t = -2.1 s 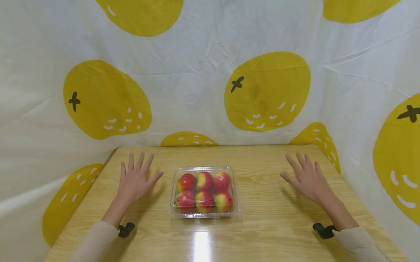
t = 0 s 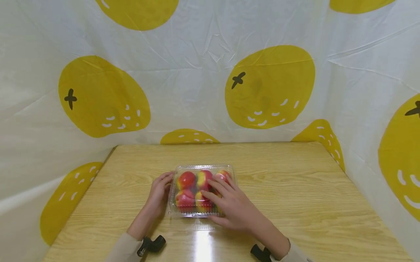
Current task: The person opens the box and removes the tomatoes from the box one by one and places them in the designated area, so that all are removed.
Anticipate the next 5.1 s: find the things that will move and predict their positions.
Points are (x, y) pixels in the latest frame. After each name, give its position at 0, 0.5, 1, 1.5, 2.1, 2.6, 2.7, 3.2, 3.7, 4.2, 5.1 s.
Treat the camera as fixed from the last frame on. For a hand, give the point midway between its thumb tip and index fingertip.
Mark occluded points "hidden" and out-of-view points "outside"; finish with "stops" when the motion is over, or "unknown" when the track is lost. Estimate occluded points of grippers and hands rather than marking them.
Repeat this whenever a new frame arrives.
left hand: (178, 175) (179, 177) (175, 190) (174, 203) (175, 201) (177, 199) (177, 200) (176, 202) (176, 201) (177, 201) (175, 189)

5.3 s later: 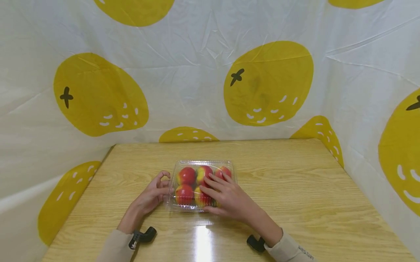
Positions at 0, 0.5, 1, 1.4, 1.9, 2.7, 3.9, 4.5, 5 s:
right hand: (206, 200) (209, 201) (218, 202) (221, 201) (222, 197) (222, 195) (222, 195) (225, 195) (224, 193)

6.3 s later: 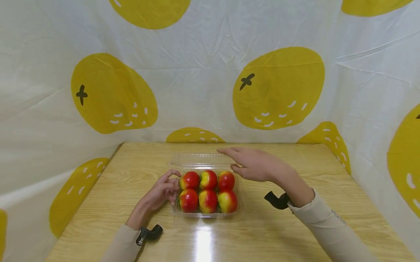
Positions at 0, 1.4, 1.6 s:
right hand: (228, 159) (239, 129) (240, 132)

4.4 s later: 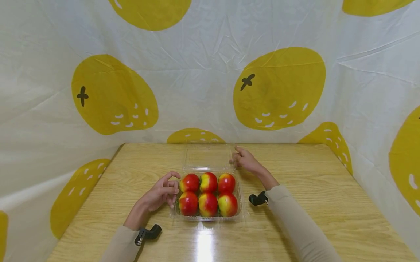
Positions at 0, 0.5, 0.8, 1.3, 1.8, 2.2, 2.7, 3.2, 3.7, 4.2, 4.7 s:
right hand: (239, 151) (238, 152) (239, 149) (239, 146) (229, 161) (227, 177) (226, 184) (225, 182) (227, 183) (227, 182) (228, 178)

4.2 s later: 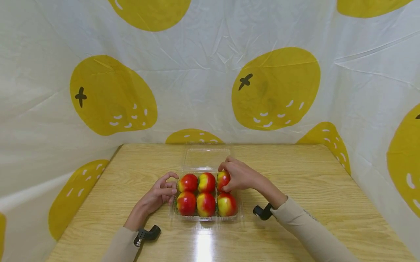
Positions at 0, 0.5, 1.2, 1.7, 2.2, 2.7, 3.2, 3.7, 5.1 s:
red and yellow tomato: (224, 181) (226, 178) (236, 167) (248, 164) (257, 162) (259, 162) (260, 165) stops
right hand: (226, 182) (227, 178) (239, 166) (253, 163) (264, 161) (266, 160) (265, 164) stops

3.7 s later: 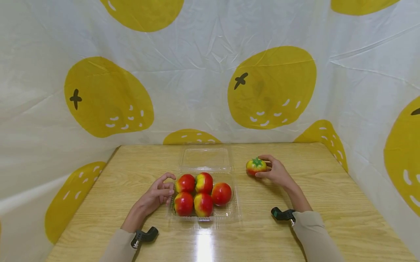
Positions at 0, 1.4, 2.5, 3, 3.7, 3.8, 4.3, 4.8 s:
right hand: (262, 166) (261, 166) (262, 164) (261, 158) (237, 167) (233, 170) (221, 184) (219, 194)

